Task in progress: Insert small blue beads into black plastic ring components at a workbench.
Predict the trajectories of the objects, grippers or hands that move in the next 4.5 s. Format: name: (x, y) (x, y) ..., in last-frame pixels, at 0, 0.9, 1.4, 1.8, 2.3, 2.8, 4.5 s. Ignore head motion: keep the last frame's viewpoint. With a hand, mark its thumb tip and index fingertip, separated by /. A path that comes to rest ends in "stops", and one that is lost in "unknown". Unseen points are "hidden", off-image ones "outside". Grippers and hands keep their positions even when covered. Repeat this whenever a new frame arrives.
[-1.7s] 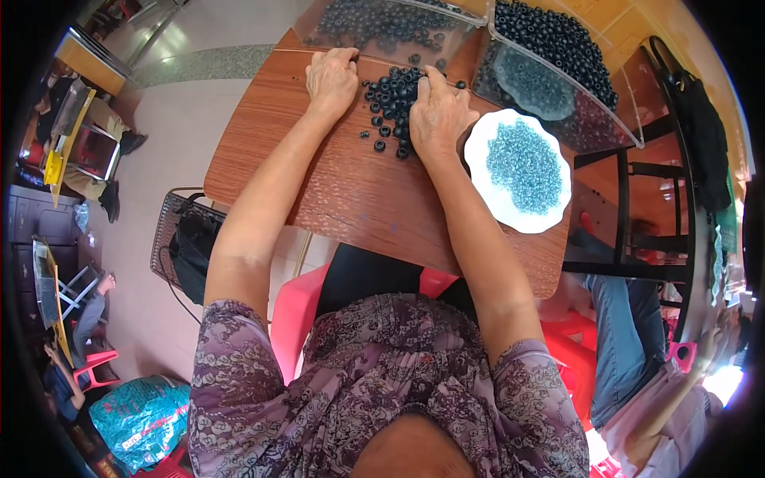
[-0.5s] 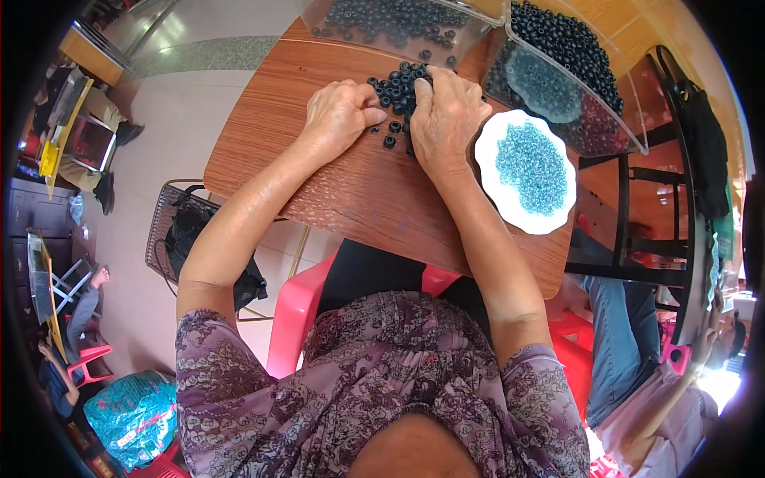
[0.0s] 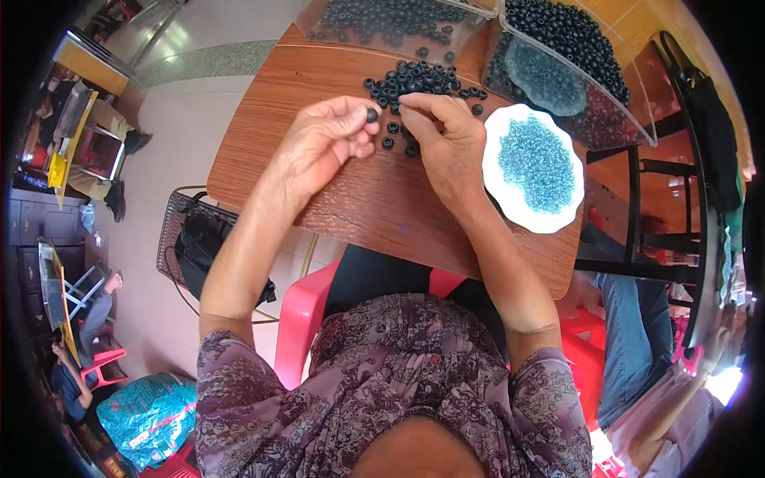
black plastic ring: (372, 115) (390, 139) (389, 166) (405, 191) (426, 212) (426, 210) hidden
left hand: (363, 105)/(373, 109) (374, 130)/(389, 138) (374, 156)/(387, 156) (400, 185)/(413, 184) (423, 208)/(433, 207) (422, 206)/(432, 205) unknown
right hand: (412, 115)/(410, 100) (405, 144)/(391, 126) (400, 166)/(388, 152) (474, 183)/(474, 165) (526, 192)/(521, 183) (522, 194)/(515, 188) (512, 182)/(506, 175)

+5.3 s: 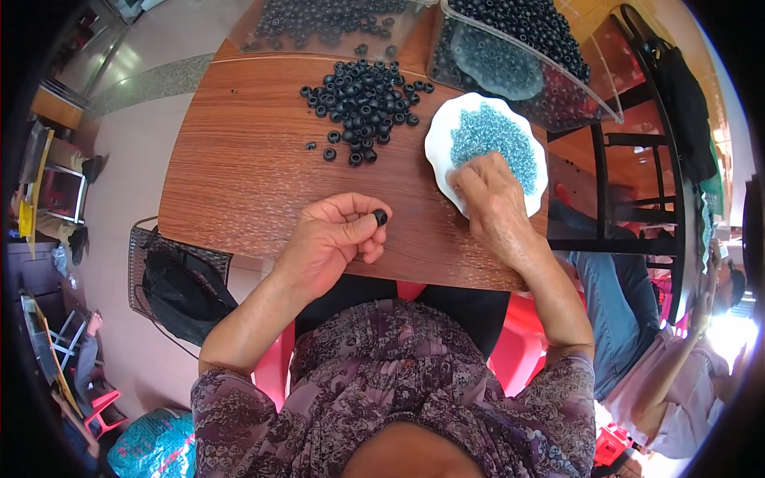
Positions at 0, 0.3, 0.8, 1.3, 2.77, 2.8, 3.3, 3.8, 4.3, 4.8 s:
black plastic ring: (380, 216) (382, 217) (376, 206) (365, 211) (392, 196) (392, 196) (400, 190) (408, 184) (410, 189) (411, 195)
small black plastic insert: (311, 146) (311, 146) (311, 146) (311, 146) (400, 199) (400, 198) (407, 190) (413, 185) (413, 188) (414, 195)
left hand: (372, 215)/(384, 209) (374, 217)/(386, 213) (366, 208)/(377, 195) (357, 213)/(372, 208) (378, 196)/(392, 185) (379, 196)/(393, 185) (392, 190)/(403, 181) (403, 184)/(409, 179) (400, 184)/(410, 184) (403, 193)/(414, 195)
right hand: (472, 190)/(464, 183) (469, 187)/(468, 181) (391, 215)/(393, 204) (371, 207)/(380, 201) (405, 205)/(412, 193) (406, 206)/(413, 194) (417, 187)/(415, 176) (425, 178)/(428, 175) (423, 176)/(425, 179) (420, 179)/(408, 174)

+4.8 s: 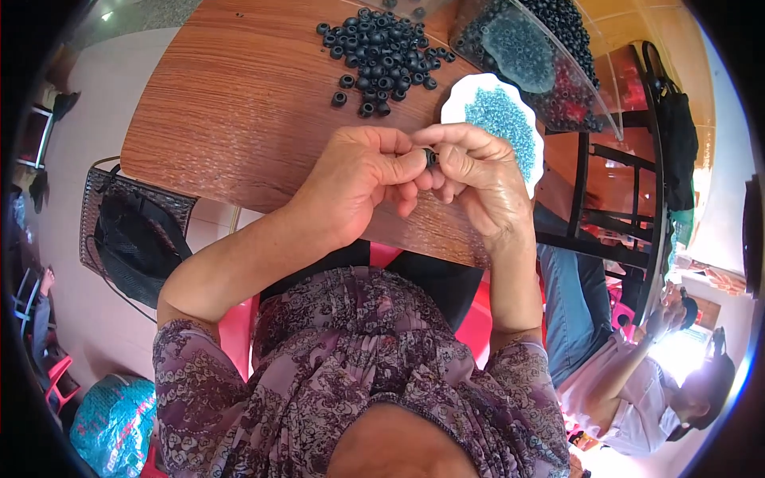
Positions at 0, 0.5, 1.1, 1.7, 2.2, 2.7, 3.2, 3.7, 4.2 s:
left hand: (423, 153)/(431, 158) (423, 160)/(432, 166) (424, 157)/(431, 157) (421, 161)/(428, 173) (417, 142)/(425, 154) (416, 142)/(422, 145) (417, 154)/(428, 161) (428, 153)/(433, 160) outside
right hand: (446, 143)/(427, 135) (439, 155)/(422, 149) (443, 157)/(443, 152) (430, 161)/(420, 154) (435, 142)/(424, 132) (432, 162)/(449, 137) (419, 175)/(447, 154) (423, 164)/(445, 148) (439, 173)/(458, 142)

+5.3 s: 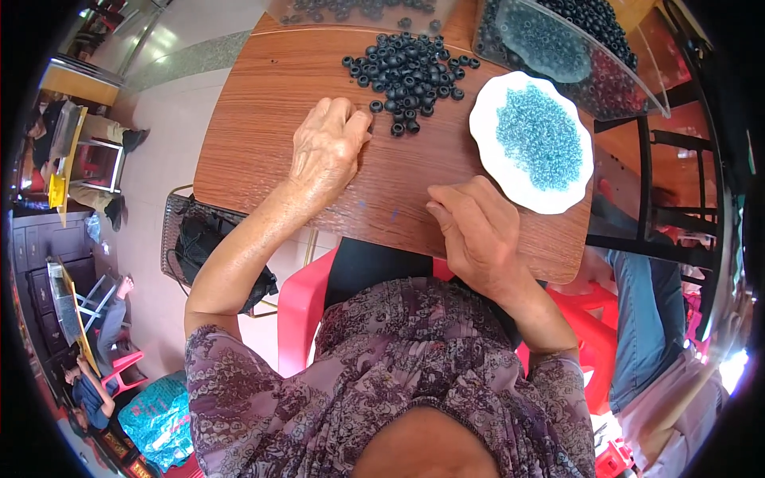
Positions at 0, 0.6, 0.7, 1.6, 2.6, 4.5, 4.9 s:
black plastic ring: hidden (411, 155) (416, 161) (434, 168) (450, 170) hidden hidden
left hand: (364, 135)/(364, 125) (400, 144)/(413, 157) (403, 147)/(414, 160) (423, 158)/(435, 161) (444, 164)/(455, 164) unknown
right hand: (439, 205)/(441, 192) (423, 171)/(425, 145) (428, 171)/(427, 149) (447, 176)/(443, 154) (527, 173)/(528, 160) (521, 179)/(519, 169) (516, 178)/(517, 170)

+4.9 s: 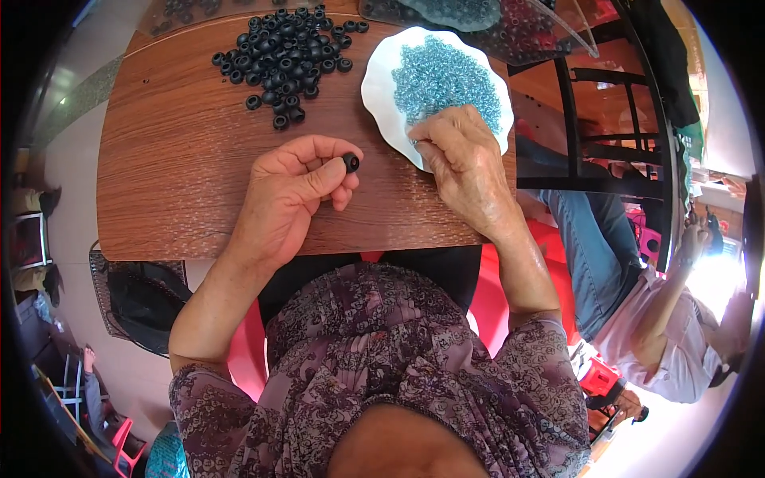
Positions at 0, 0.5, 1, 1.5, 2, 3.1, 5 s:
black plastic ring: hidden hidden hidden (359, 159) (358, 162) (389, 163) (389, 139)
small blue bead: hidden hidden hidden (372, 158) hidden (389, 163) (392, 139)
right hand: (427, 144)/(427, 135) (423, 144)/(424, 136) (421, 148)/(419, 140) (392, 157)/(393, 148) (378, 170)/(379, 158) outside outside

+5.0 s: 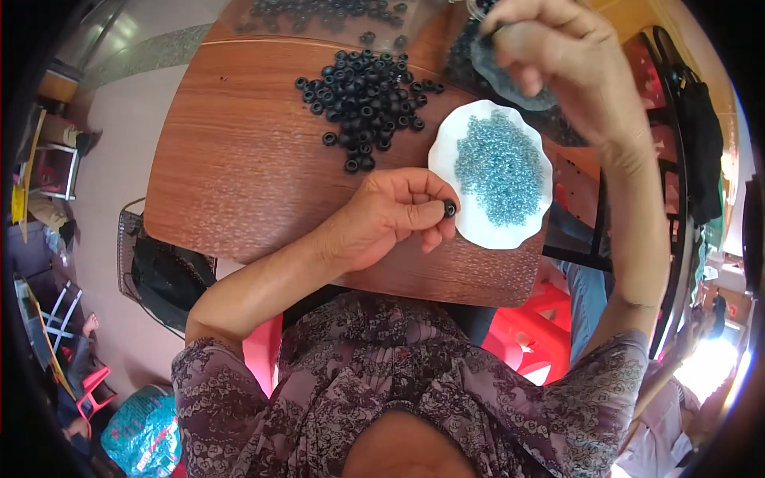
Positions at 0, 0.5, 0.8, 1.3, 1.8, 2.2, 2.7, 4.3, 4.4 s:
black plastic ring: (448, 208) (274, 113) (275, 111) (292, 131) (350, 177) (360, 186) (377, 194) (463, 218) (462, 219)
small black plastic insert: (490, 36) (364, 90) (319, 118) (381, 144) (383, 177) (390, 186) (391, 199) (471, 223) (470, 224)
left hand: (439, 207)/(448, 207) (268, 114)/(278, 109) (269, 112)/(280, 105) (285, 132)/(293, 123) (337, 176)/(354, 166) (346, 185)/(365, 178) (366, 194)/(382, 182) (461, 215)/(470, 208) (459, 217)/(468, 209)
right hand: (514, 31)/(501, 25) (325, 119)/(316, 113) (336, 115)/(324, 104) (389, 148)/(374, 131) (399, 180)/(379, 162) (399, 191)/(383, 175) (397, 210)/(399, 188) (473, 234)/(465, 185) (469, 229)/(459, 187)

